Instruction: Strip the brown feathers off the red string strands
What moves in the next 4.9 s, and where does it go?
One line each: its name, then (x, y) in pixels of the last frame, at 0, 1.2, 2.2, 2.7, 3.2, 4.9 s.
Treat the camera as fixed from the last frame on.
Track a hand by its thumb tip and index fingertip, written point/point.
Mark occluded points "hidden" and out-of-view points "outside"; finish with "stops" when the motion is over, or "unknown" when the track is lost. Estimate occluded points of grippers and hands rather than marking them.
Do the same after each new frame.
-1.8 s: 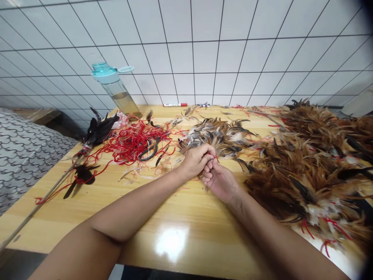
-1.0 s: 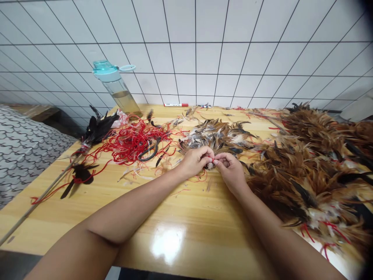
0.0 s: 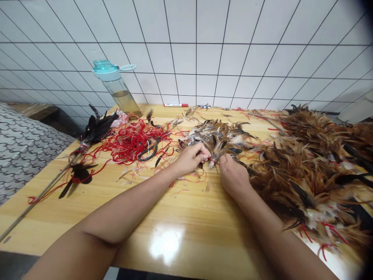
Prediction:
brown feather bunch with red string: (216, 153) (214, 155) (219, 151) (222, 150) (228, 151) (216, 146)
left hand: (207, 156)/(206, 156) (211, 153)/(207, 155) (210, 149)/(207, 153) (210, 155)/(210, 155) (210, 156)/(214, 156) (208, 152)/(207, 151)
right hand: (224, 164)/(222, 165) (218, 166)/(215, 170) (220, 162)/(221, 170) (222, 158)/(224, 168) (219, 156)/(223, 165) (208, 158)/(207, 163)

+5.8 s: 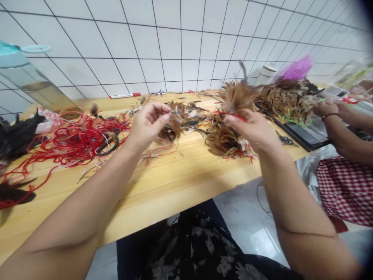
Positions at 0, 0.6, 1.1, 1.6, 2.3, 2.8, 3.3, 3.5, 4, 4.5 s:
brown feather bunch with red string: (238, 97) (251, 136) stops
left hand: (170, 117)/(169, 111) (171, 154)/(171, 154) (147, 162)/(150, 160) (160, 158)/(159, 150) (147, 133)/(151, 134) (162, 122)/(168, 122) (173, 120)/(180, 121) (178, 120)/(180, 121) (181, 113)/(183, 115) (174, 115)/(175, 115)
right hand: (224, 117)/(225, 121) (253, 148)/(255, 146) (252, 143)/(255, 142) (178, 149)/(177, 143) (181, 131)/(179, 123) (187, 125)/(185, 119) (196, 124)/(190, 119) (195, 123)/(191, 119) (193, 124)/(190, 121) (185, 124)/(182, 121)

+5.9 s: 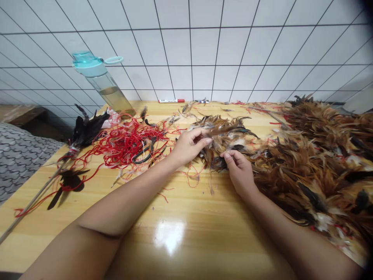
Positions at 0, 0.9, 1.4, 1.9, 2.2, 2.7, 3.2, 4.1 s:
small brown feather bunch: (224, 148) (222, 143) (230, 140) (238, 136) (240, 135) (247, 133) (241, 136) (214, 152)
left hand: (212, 141)/(210, 140) (218, 150)/(216, 153) (219, 165)/(219, 165) (204, 165)/(205, 166) (223, 164)/(223, 165) (231, 165)/(229, 162) (205, 154)/(202, 156) (216, 163)/(206, 163)
right hand: (225, 154)/(221, 157) (219, 158)/(216, 163) unknown

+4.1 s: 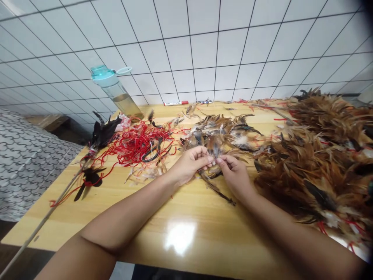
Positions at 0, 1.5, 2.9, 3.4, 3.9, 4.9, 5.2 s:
small brown feather bunch: (216, 149) (206, 151) (220, 149) (217, 149) (212, 151) (218, 148) (218, 147)
left hand: (216, 158)/(208, 159) (213, 161)/(211, 157) (203, 159)/(199, 158) (200, 155)/(199, 157) (211, 161)/(208, 160) (207, 170)/(204, 171) (202, 158)/(201, 160)
right hand: (217, 159)/(214, 163) (211, 165)/(209, 163) (219, 157)/(218, 161) (217, 159)/(216, 164) (214, 161)/(214, 167) (218, 157)/(217, 161) (218, 157)/(218, 162)

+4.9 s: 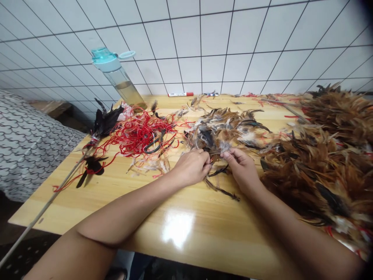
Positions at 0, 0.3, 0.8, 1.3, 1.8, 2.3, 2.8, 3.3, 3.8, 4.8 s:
left hand: (210, 166)/(207, 166) (206, 153)/(205, 155) (212, 149)/(209, 146) (214, 155)/(212, 155) (205, 148)/(206, 145) (195, 153)/(198, 155) (195, 156)/(196, 159) (193, 149)/(199, 148) (204, 155)/(203, 157) (200, 156)/(200, 160)
right hand: (224, 153)/(222, 157) (224, 153)/(223, 158) (222, 154)/(222, 160) (216, 158)/(218, 164) (223, 152)/(222, 157) stops

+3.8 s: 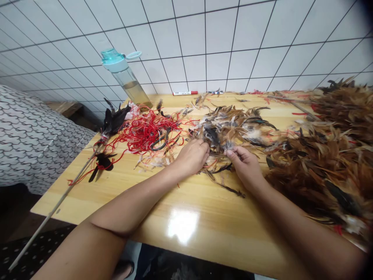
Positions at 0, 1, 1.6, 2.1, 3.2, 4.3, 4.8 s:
left hand: (208, 153)/(207, 154) (205, 154)/(204, 157) (207, 147)/(208, 145) (221, 152)/(212, 152) (222, 151)/(216, 153) (218, 152)/(214, 153) (202, 165)/(202, 168)
right hand: (227, 151)/(226, 156) (227, 152)/(227, 157) (227, 152)/(228, 158) (224, 154)/(224, 159) (224, 154)/(224, 160) (220, 156)/(222, 162) (223, 154)/(224, 159)

